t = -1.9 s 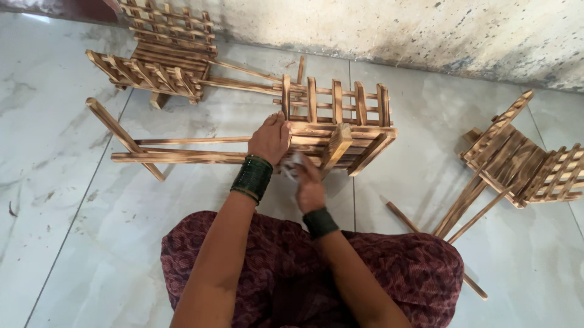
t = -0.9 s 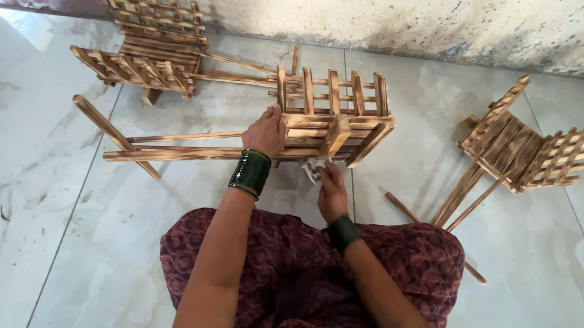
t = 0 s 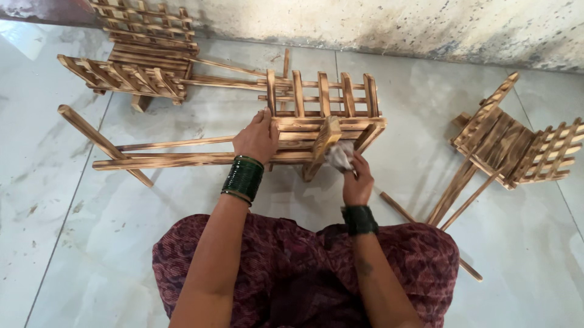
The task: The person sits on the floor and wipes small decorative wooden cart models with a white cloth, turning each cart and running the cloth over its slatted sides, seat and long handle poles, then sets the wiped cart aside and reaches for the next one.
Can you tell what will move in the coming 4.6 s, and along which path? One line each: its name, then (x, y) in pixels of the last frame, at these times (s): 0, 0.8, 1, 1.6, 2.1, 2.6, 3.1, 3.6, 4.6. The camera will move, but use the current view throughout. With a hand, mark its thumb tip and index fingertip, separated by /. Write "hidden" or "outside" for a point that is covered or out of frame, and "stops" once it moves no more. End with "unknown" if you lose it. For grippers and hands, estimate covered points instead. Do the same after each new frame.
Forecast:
white cloth: (340, 156) (360, 154) (365, 165) (361, 168) (350, 153) (341, 160) (333, 154) (286, 155) (274, 163)
right hand: (343, 169)/(345, 156) (369, 157)/(367, 149) (371, 165)/(375, 155) (365, 163)/(368, 160) (357, 162)/(358, 147) (346, 171)/(339, 161) (334, 165)/(340, 160) (289, 163)/(283, 152) (284, 171)/(276, 163)

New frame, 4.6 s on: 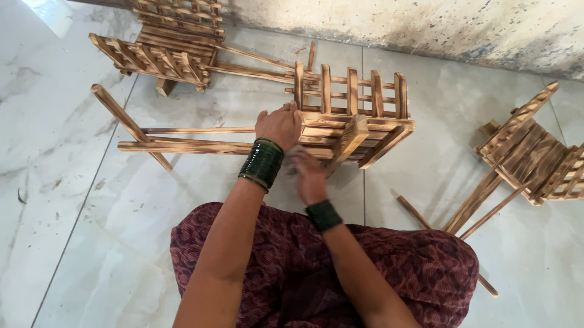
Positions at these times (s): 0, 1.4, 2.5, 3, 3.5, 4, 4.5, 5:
white cloth: (294, 159) (298, 183) (302, 97) (314, 102) (295, 105) (328, 94) (328, 82) (355, 72)
left hand: (296, 113)/(293, 104) (310, 123)/(294, 103) (307, 123)/(293, 103) (308, 124)/(299, 111) (305, 128)/(301, 117) (306, 125)/(302, 105) stops
right hand: (303, 168)/(296, 159) (303, 184)/(294, 179) (308, 92)/(298, 86) (324, 96)/(318, 87) (300, 115)/(300, 100) (332, 96)/(329, 87) (331, 86)/(329, 82) (364, 68)/(352, 66)

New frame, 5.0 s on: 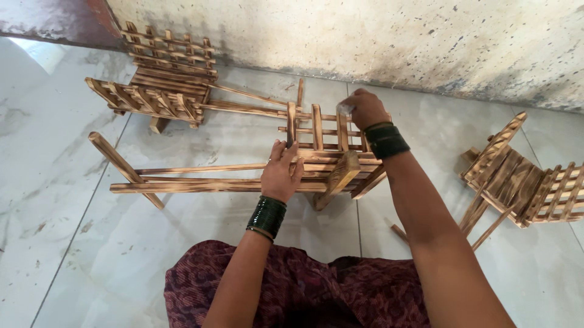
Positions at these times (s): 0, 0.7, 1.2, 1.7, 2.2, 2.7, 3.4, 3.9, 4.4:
wooden cart model: (317, 168) (317, 169) (319, 169) (320, 170) (312, 171) (294, 184) stops
white cloth: (345, 108) (365, 115) (396, 108) (413, 137) (380, 187) (368, 198) (346, 198) (366, 200) hidden
left hand: (301, 160)/(296, 143) (300, 160)/(295, 144) (299, 161)/(295, 144) (298, 161)/(293, 145) (291, 163)/(287, 148) (267, 172)/(260, 154) (269, 172)/(245, 150) (267, 179)/(244, 154) (264, 181)/(248, 154)
right hand: (353, 105)/(341, 103) (372, 111)/(362, 110) (404, 108)/(390, 105) (419, 142)/(409, 133) (367, 187)/(375, 177) (369, 203)/(370, 194) (349, 209)/(343, 193) (353, 200)/(363, 191) (356, 196)/(363, 189)

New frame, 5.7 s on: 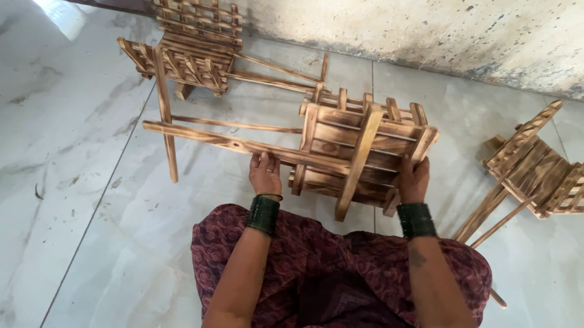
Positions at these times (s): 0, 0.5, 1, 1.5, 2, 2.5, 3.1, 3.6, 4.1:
wooden cart model: (330, 153) (343, 152) stops
white cloth: hidden hidden hidden hidden hidden (389, 139) (270, 135) (270, 137) (317, 150)
left hand: (263, 153)/(259, 146) (275, 151)/(277, 142) (278, 152)/(278, 144) (281, 150)/(281, 143) (286, 153)/(281, 144) (289, 168)/(274, 166) (287, 162)/(275, 155) (285, 166)/(274, 157) (282, 167)/(275, 158)
right hand: (406, 156)/(409, 156) (411, 140)/(411, 151) (398, 138)/(405, 151) (394, 142)/(397, 151) (401, 142)/(404, 143) (389, 144)/(394, 129) (274, 137)/(266, 127) (273, 136)/(265, 138) (324, 156)/(317, 151)

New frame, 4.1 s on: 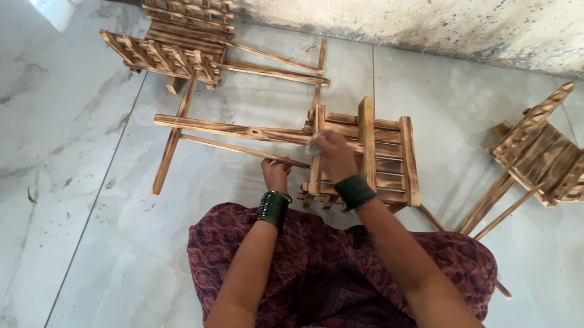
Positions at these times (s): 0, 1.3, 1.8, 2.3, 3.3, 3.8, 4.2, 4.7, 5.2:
white cloth: (315, 144) (343, 198) (386, 191) (383, 114) (387, 169) (397, 183) (345, 155) (330, 198) (329, 198)
left hand: (280, 161)/(273, 152) (285, 158)/(271, 153) (298, 162)/(292, 158) (319, 179)/(305, 175) (316, 177)/(304, 176) (317, 173)/(305, 177) (310, 166)/(312, 168) stops
right hand: (323, 150)/(316, 145) (352, 196)/(345, 198) (390, 194)/(383, 179) (389, 113)/(385, 105) (394, 176)/(392, 167) (408, 201)/(400, 185) (362, 168)/(353, 154) (344, 200)/(332, 195) (342, 204)/(331, 200)

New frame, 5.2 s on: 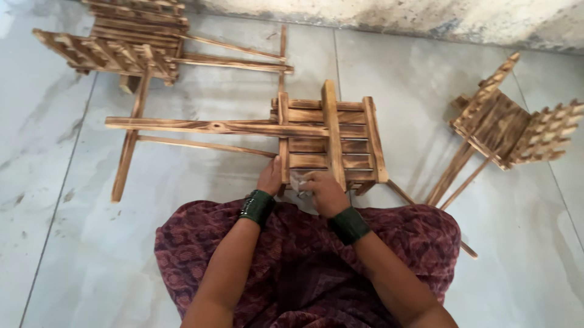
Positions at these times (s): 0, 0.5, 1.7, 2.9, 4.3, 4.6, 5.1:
white cloth: (300, 184) (317, 195) (317, 202) hidden (370, 137) (363, 98) (376, 141)
left hand: (278, 154)/(282, 155) (274, 156)/(277, 157) (278, 158)/(279, 158) (277, 159)/(278, 160) (290, 168)/(282, 167) stops
right hand: (313, 189)/(302, 186) (334, 211)/(321, 202) (316, 212)/(309, 197) (349, 204)/(357, 194) (379, 124)/(371, 122) (365, 92)/(363, 87) (386, 138)/(377, 130)

